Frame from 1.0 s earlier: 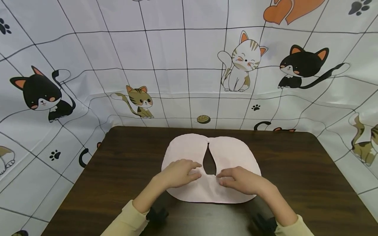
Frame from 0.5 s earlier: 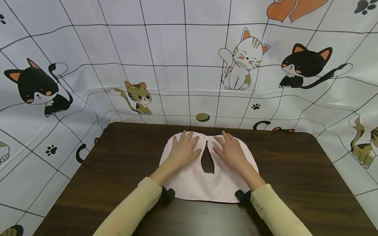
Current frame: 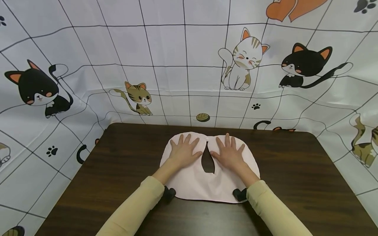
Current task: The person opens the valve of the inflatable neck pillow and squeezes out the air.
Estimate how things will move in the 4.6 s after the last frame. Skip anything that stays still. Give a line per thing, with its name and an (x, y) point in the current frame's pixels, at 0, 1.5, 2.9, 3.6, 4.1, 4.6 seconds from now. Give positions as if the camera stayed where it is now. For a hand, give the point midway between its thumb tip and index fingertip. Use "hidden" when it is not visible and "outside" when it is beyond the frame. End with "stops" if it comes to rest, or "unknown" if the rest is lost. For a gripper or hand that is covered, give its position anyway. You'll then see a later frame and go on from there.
left hand: (198, 144) (197, 144) (195, 150) (193, 155) (195, 171) (194, 175)
right hand: (212, 144) (216, 146) (219, 155) (220, 158) (220, 165) (221, 166)

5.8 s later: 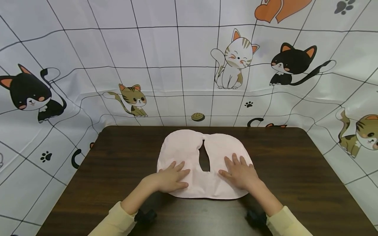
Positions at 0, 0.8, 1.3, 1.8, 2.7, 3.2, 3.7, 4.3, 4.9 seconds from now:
left hand: (188, 178) (198, 197) (199, 198) (196, 194) (194, 144) (192, 147) (190, 146) (188, 158) (188, 163)
right hand: (221, 164) (213, 191) (210, 197) (212, 195) (210, 146) (213, 147) (214, 151) (216, 160) (215, 162)

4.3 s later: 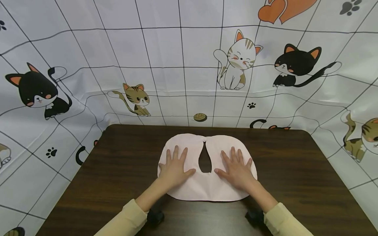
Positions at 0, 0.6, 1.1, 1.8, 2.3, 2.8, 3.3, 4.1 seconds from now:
left hand: (189, 158) (189, 163) (190, 163) (190, 190) (191, 198) (171, 157) (163, 146) (166, 147)
right hand: (217, 160) (216, 163) (221, 166) (223, 188) (223, 196) (238, 162) (243, 150) (245, 150)

